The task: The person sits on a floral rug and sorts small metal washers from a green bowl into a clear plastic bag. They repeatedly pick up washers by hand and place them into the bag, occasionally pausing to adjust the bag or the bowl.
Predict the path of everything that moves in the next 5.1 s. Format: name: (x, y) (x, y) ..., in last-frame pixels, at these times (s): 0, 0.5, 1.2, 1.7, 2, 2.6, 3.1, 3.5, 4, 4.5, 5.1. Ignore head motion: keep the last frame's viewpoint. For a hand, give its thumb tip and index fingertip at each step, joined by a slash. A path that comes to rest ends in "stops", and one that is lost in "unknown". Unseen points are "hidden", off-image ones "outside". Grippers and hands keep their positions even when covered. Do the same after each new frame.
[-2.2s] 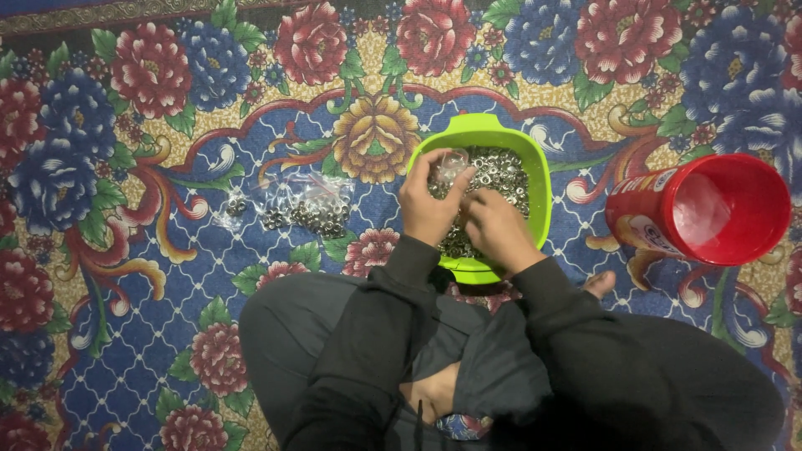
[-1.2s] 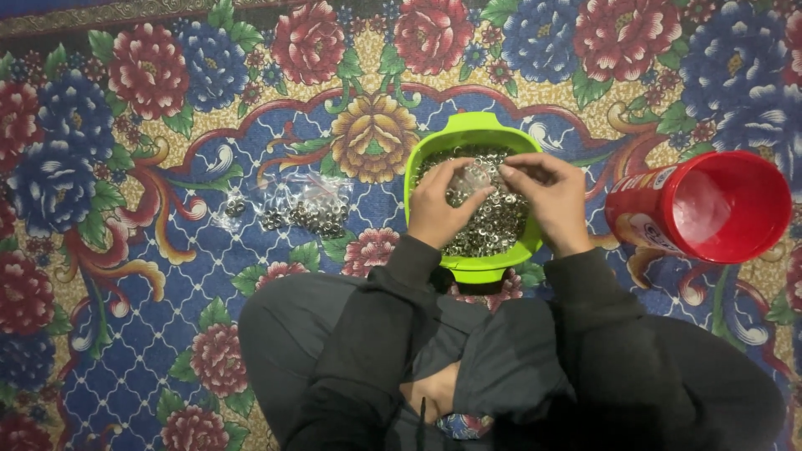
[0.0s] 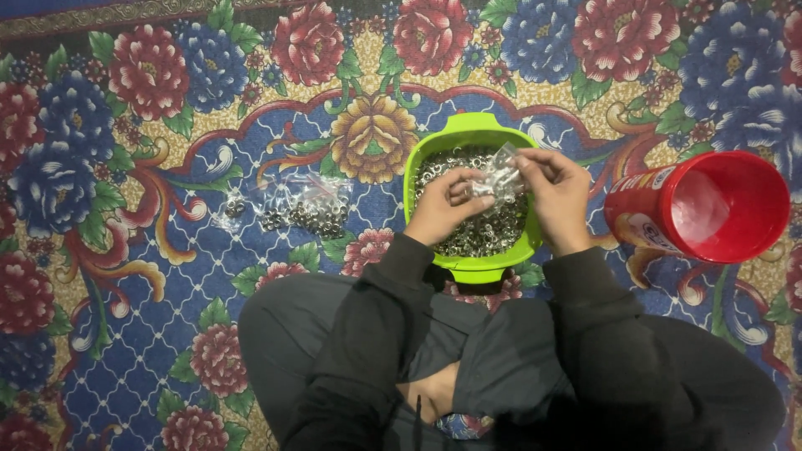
small clear plastic bag: (500, 178) (500, 180) (487, 182) (334, 197) (326, 201) (323, 209) stops
left hand: (493, 203)/(487, 178) (482, 191)/(480, 178) (483, 192)/(475, 188) (333, 204)/(325, 194) (316, 208)/(310, 204) (354, 212)/(343, 203) (469, 332)/(445, 318) (466, 301)/(447, 294) (464, 300)/(458, 267) (459, 291)/(460, 268) (470, 318)/(472, 284)
right hand: (518, 158)/(517, 148) (519, 157)/(521, 148) (499, 168)/(502, 152) (495, 166)/(495, 152) (492, 172)/(491, 158) (496, 171)/(496, 158) (789, 169)/(781, 147) (683, 182)/(682, 178) (652, 179)/(655, 171) (697, 180)/(693, 167) (683, 200)/(668, 197)

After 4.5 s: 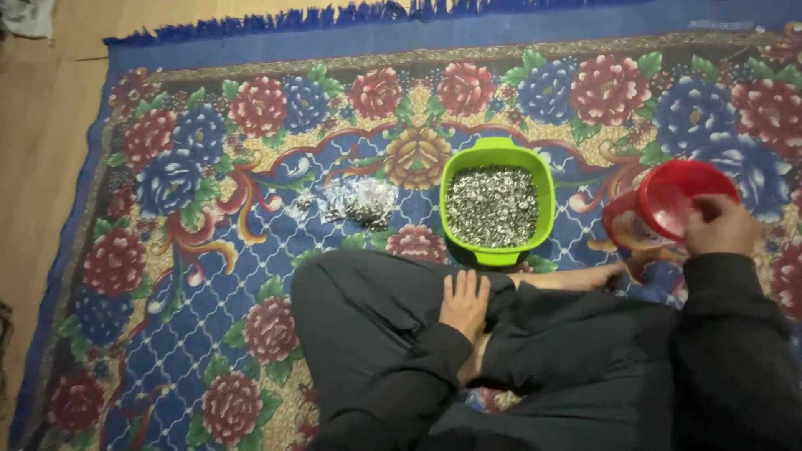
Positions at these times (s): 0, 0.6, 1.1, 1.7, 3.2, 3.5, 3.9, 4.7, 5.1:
small clear plastic bag: hidden hidden (694, 221) (715, 221) (521, 307) (515, 308) (513, 310) (509, 304) (505, 300)
left hand: (482, 298)/(484, 277) (491, 324)/(494, 289) (489, 328)/(493, 293) (485, 328)/(493, 295) (512, 313)/(511, 300) (505, 309)/(507, 306) (505, 308)/(508, 310) (508, 314)/(503, 312) (507, 315)/(501, 315)
right hand: (698, 211)/(694, 201) (688, 230)/(674, 228) (700, 217)/(704, 210) (693, 221)/(717, 214) (526, 314)/(526, 302) (521, 314)/(524, 298) (522, 308)/(525, 290) (501, 322)/(507, 316) (503, 311)/(502, 312)

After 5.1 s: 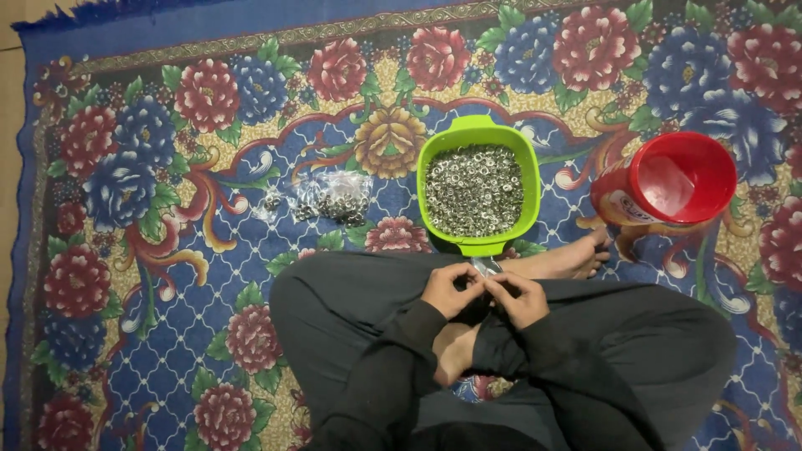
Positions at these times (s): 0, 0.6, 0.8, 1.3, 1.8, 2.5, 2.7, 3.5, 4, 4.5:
small clear plastic bag: (485, 269) (484, 269) (483, 266) (492, 234) (495, 268) (490, 254) (493, 215) (490, 179) (486, 176) (484, 195)
left hand: (488, 284)/(482, 284) (489, 289)/(483, 286) (489, 282)/(484, 281) (479, 237)/(471, 246) (477, 270)/(477, 268) (481, 271)/(478, 270) (494, 218)/(492, 211) (479, 180)/(484, 169) (478, 183)/(485, 158) (498, 217)/(500, 165)
right hand: (483, 281)/(483, 281) (489, 277)/(484, 278) (493, 268)/(487, 270) (501, 239)/(502, 237) (505, 281)/(485, 271) (500, 273)/(493, 262) (503, 226)/(506, 205) (500, 181)/(492, 182) (506, 181)/(492, 168) (492, 192)/(493, 177)

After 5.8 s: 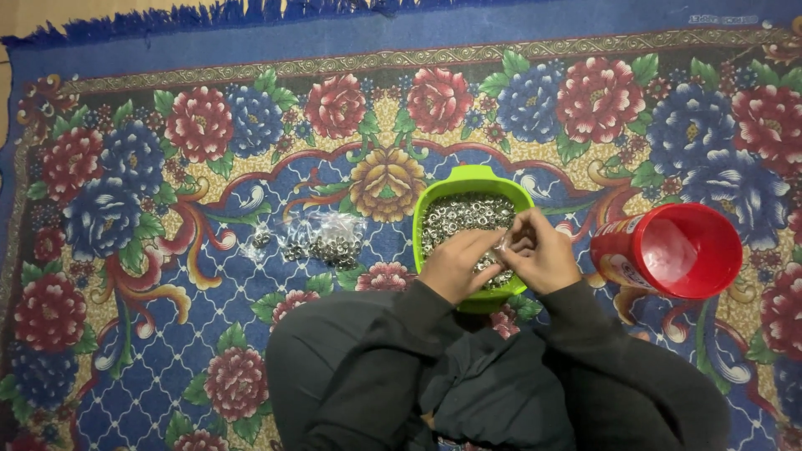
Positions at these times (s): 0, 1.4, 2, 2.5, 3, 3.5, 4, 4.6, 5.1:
small clear plastic bag: (491, 261) (489, 264) (491, 268) (492, 269) (492, 268) (493, 267) (494, 268) (490, 266) (461, 238)
left hand: (499, 266)/(503, 233) (506, 271)/(507, 234) (511, 277)/(511, 241) (508, 278)/(512, 238) (510, 278)/(515, 239) (509, 278)/(517, 243) (510, 281)/(514, 238) (506, 272)/(511, 237) (486, 233)/(471, 204)
right hand: (505, 250)/(516, 231) (506, 254)/(507, 239) (505, 261)/(508, 238) (512, 262)/(504, 237) (514, 262)/(502, 233) (509, 258)/(498, 230) (507, 258)/(499, 231) (510, 254)/(500, 226) (485, 270)/(486, 239)

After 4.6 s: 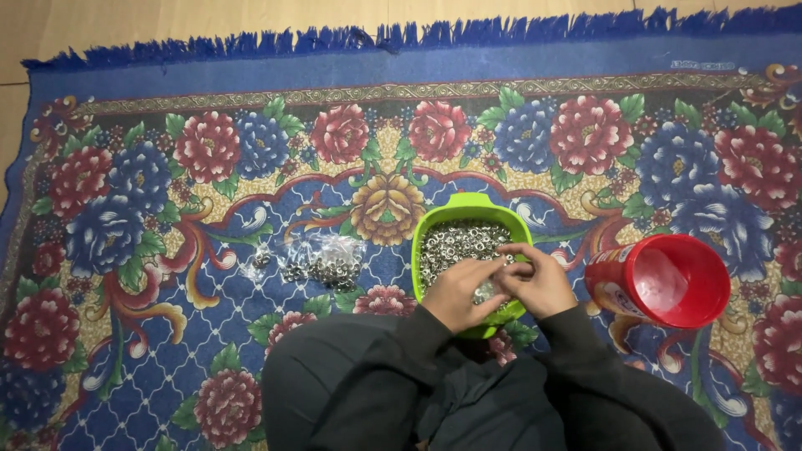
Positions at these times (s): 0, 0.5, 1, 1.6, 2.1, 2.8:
small clear plastic bag: (486, 291) (458, 262) (446, 257) (472, 261) (473, 266) (473, 268)
left hand: (502, 296)/(507, 262) (483, 258)/(468, 229) (473, 250)/(456, 224) (488, 267)/(481, 238) (486, 270)/(484, 242) (493, 272)/(487, 244)
right hand: (506, 279)/(496, 251) (481, 295)/(482, 264) (487, 273)/(484, 267) (497, 247)/(504, 240) (491, 256)/(490, 246) (483, 309)/(490, 296)

